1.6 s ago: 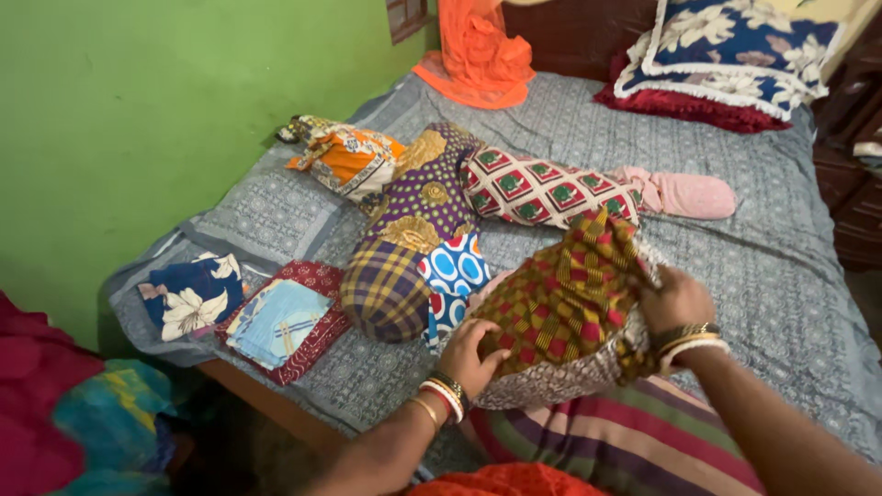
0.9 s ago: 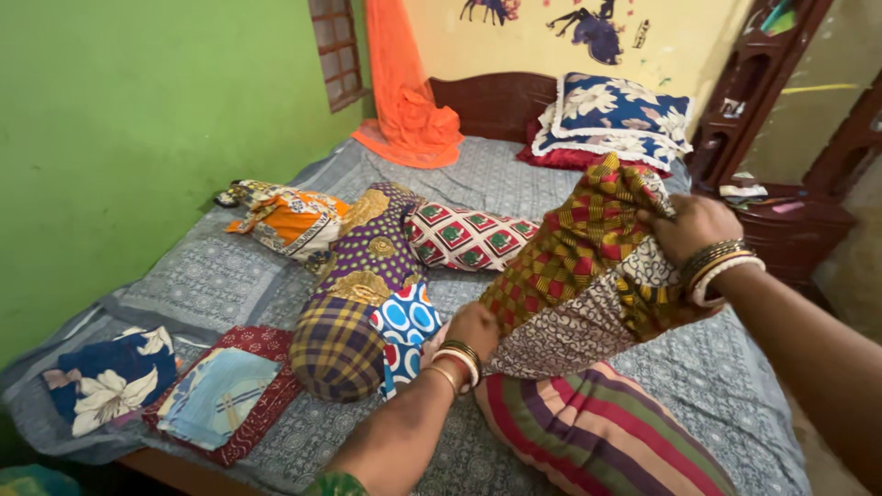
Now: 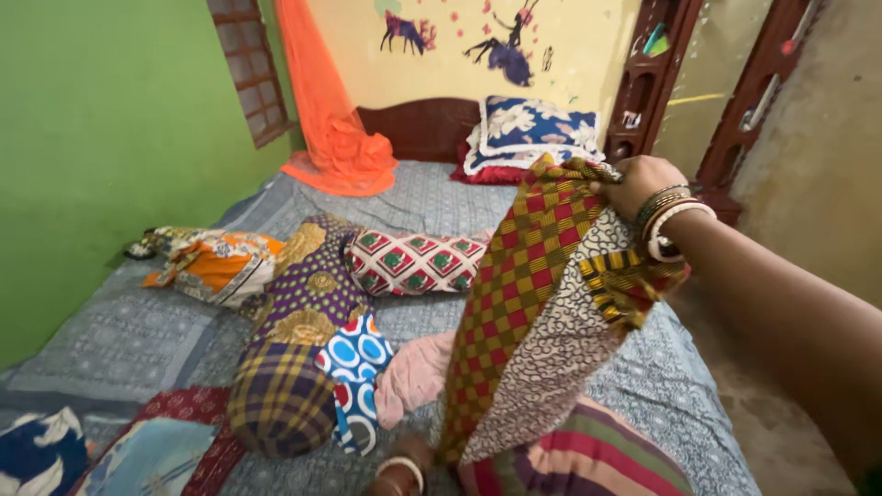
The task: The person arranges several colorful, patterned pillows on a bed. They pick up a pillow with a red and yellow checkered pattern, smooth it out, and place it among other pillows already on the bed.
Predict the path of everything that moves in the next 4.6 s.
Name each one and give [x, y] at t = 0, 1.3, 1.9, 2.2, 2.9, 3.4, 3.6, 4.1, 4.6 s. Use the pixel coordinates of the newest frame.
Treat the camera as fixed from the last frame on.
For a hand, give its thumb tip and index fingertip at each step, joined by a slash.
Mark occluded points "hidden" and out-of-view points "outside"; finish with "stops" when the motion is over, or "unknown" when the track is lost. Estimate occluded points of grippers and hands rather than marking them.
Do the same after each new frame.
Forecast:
red and yellow checkered pillow: [544, 303] [343, 381] [336, 388] [331, 382] [321, 390] [347, 397] [342, 402] [338, 413] [357, 431]
left hand: [446, 434]/[435, 432] [321, 447]/[315, 450] [291, 385]/[277, 397] [303, 336]/[309, 324] [302, 351]/[299, 332] [290, 355]/[291, 332] [275, 369]/[276, 339] [261, 401]/[262, 363] [265, 392]/[261, 356]
right hand: [591, 188]/[613, 186] [439, 307]/[449, 314] [445, 376]/[453, 386] [439, 374]/[449, 388] [426, 364]/[440, 371] [497, 402]/[509, 406] [475, 367]/[489, 375] [415, 377]/[437, 390] [496, 419]/[520, 426]

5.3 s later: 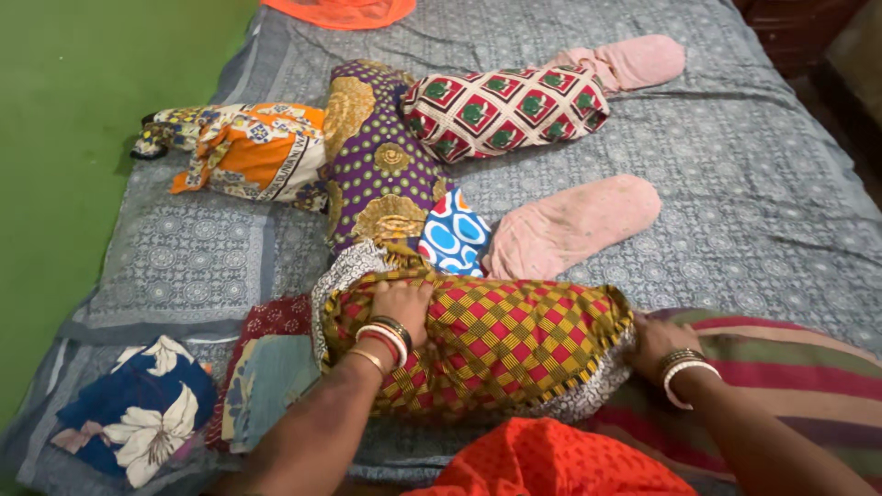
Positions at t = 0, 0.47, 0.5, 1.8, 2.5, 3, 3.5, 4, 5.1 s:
red and yellow checkered pillow: [475, 342] [532, 220] [531, 219] [464, 300] [464, 293] [442, 297] [458, 285] [462, 293] [464, 301]
striped bolster pillow: [765, 386] [756, 360] [754, 357] [664, 294] hidden hidden hidden hidden hidden
left hand: [424, 329]/[424, 295] [423, 256]/[436, 235] [423, 258]/[436, 237] [325, 215]/[254, 204] [426, 244]/[423, 251] [415, 275]/[410, 283] [435, 277]/[421, 274] [439, 346]/[427, 352] [425, 290]/[400, 258]
right hand: [623, 355]/[634, 323] [694, 276]/[723, 267] [693, 282]/[718, 273] [480, 297]/[464, 266] [441, 239]/[441, 230] [394, 228]/[413, 225] [471, 247]/[468, 223] [487, 236]/[490, 216] [436, 224]/[455, 220]

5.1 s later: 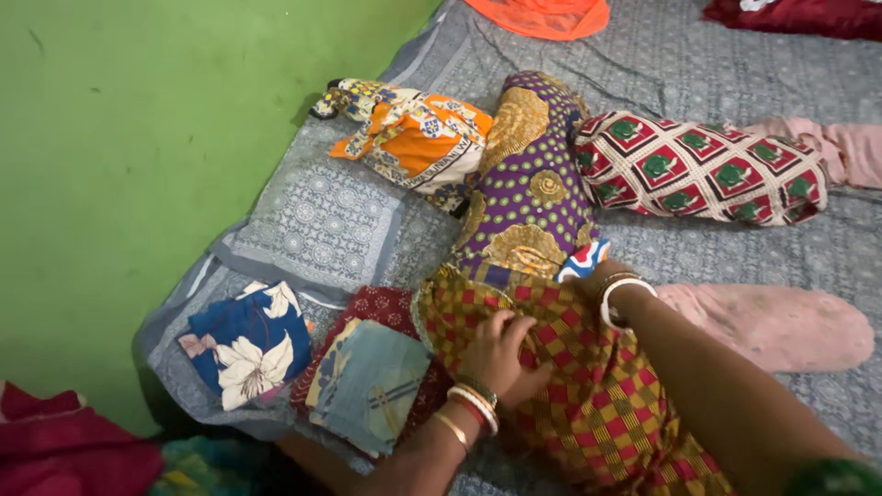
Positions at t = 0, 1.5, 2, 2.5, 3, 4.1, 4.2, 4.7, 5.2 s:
red and yellow checkered pillow: [579, 386] [580, 390] [597, 376] [600, 378] [605, 383] [603, 384] [599, 372] [603, 361] [613, 364]
left hand: [549, 366]/[531, 319] [529, 322]/[488, 309] [504, 313]/[494, 318] [485, 319]/[475, 316] [596, 311]/[543, 285] [572, 297]/[536, 281] [567, 298]/[540, 277] [556, 338]/[536, 318] [574, 366]/[565, 365]
right hand: [566, 279]/[588, 281] [594, 292]/[608, 295] [647, 294]/[659, 303] [651, 333]/[653, 315] [647, 337]/[652, 337] [663, 338]/[681, 343] [663, 336]/[679, 341] [643, 324]/[634, 294] [646, 305]/[643, 304]

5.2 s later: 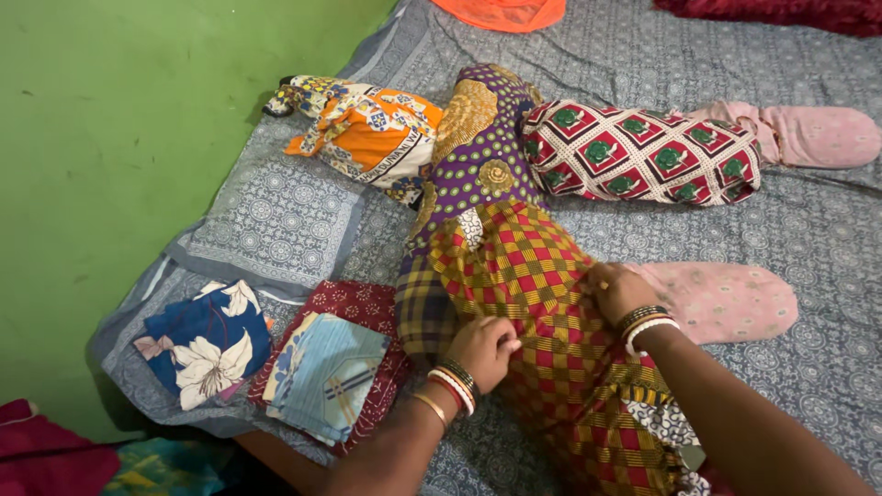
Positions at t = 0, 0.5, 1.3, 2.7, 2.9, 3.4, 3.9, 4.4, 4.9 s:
red and yellow checkered pillow: [558, 338] [555, 337] [577, 357] [544, 366] [531, 365] [527, 376] [524, 372] stops
left hand: [518, 341]/[509, 340] [529, 349]/[512, 325] [529, 346]/[521, 340] [559, 460]/[555, 455] [542, 466]/[537, 455] [538, 339]/[516, 293] [515, 345]/[495, 292] stops
right hand: [592, 280]/[590, 279] [610, 322]/[606, 305] [629, 365]/[630, 349] [635, 385]/[630, 377] [622, 397]/[618, 388] [614, 367]/[604, 361] [581, 330]/[607, 339] [597, 325]/[599, 327] [583, 307]/[582, 316]

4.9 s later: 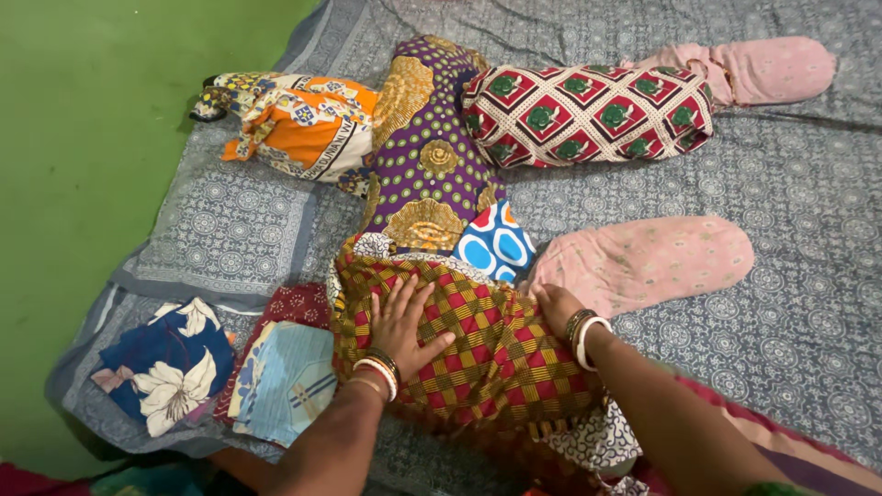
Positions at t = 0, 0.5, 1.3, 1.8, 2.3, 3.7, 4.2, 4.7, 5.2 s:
red and yellow checkered pillow: [471, 355] [479, 367] [475, 347] [471, 346] [481, 324] [483, 351] [498, 360] [534, 367] [543, 354]
left hand: [451, 336]/[428, 282] [453, 332]/[434, 283] [469, 299]/[441, 255] [415, 389]/[434, 322] [447, 315]/[454, 267] [418, 350]/[426, 305] [528, 401]/[532, 331] [560, 410]/[544, 348] [666, 492]/[643, 457]
right hand: [531, 284]/[534, 292] [571, 339]/[589, 361] [519, 415]/[504, 376] [543, 382]/[538, 363] [530, 401]/[518, 365] [654, 357]/[670, 381] [657, 407]/[658, 402] [778, 442]/[774, 447] [764, 333]/[766, 335]

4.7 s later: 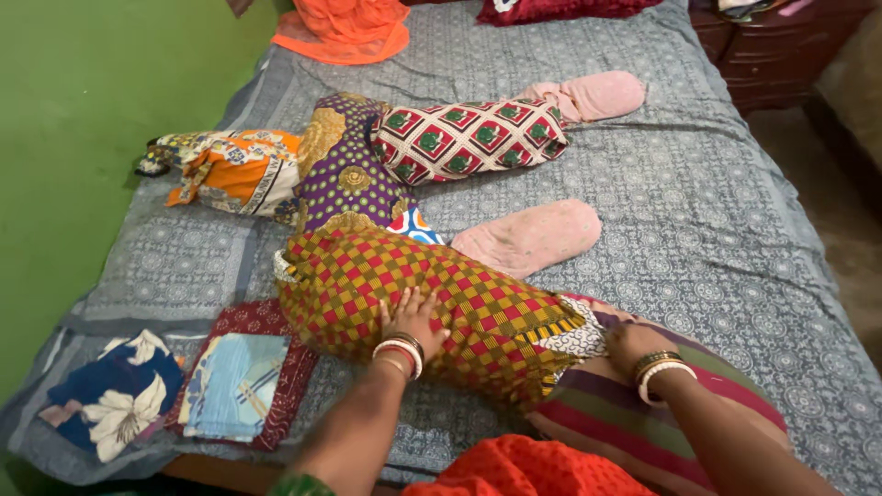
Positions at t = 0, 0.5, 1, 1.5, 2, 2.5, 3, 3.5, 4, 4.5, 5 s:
red and yellow checkered pillow: [430, 310] [436, 299] [446, 300] [441, 299] [439, 285] [440, 288] [435, 262] [439, 259] [446, 260] [469, 282] [478, 282]
striped bolster pillow: [655, 406] [655, 406] [655, 406] [655, 406] [666, 360] [678, 366] [628, 379] [626, 397] [637, 398] [664, 403] [660, 408]
left hand: [445, 332]/[432, 290] [513, 364]/[501, 347] [502, 361]/[489, 348] [510, 371]/[497, 359] [544, 363]/[533, 354] [549, 369]/[540, 366] [531, 308]/[527, 305] [562, 319]/[552, 325] [566, 308]/[554, 296] [624, 389]/[620, 384] [581, 365]/[575, 360]
right hand: [612, 337]/[617, 346] [603, 267]/[609, 271] [556, 283]/[573, 284] [627, 286]/[637, 285] [585, 386]/[581, 344] [602, 382]/[602, 358] [619, 313]/[621, 303] [612, 341]/[624, 329] [605, 345]/[635, 303] [619, 348]/[608, 306] [664, 354]/[653, 341]

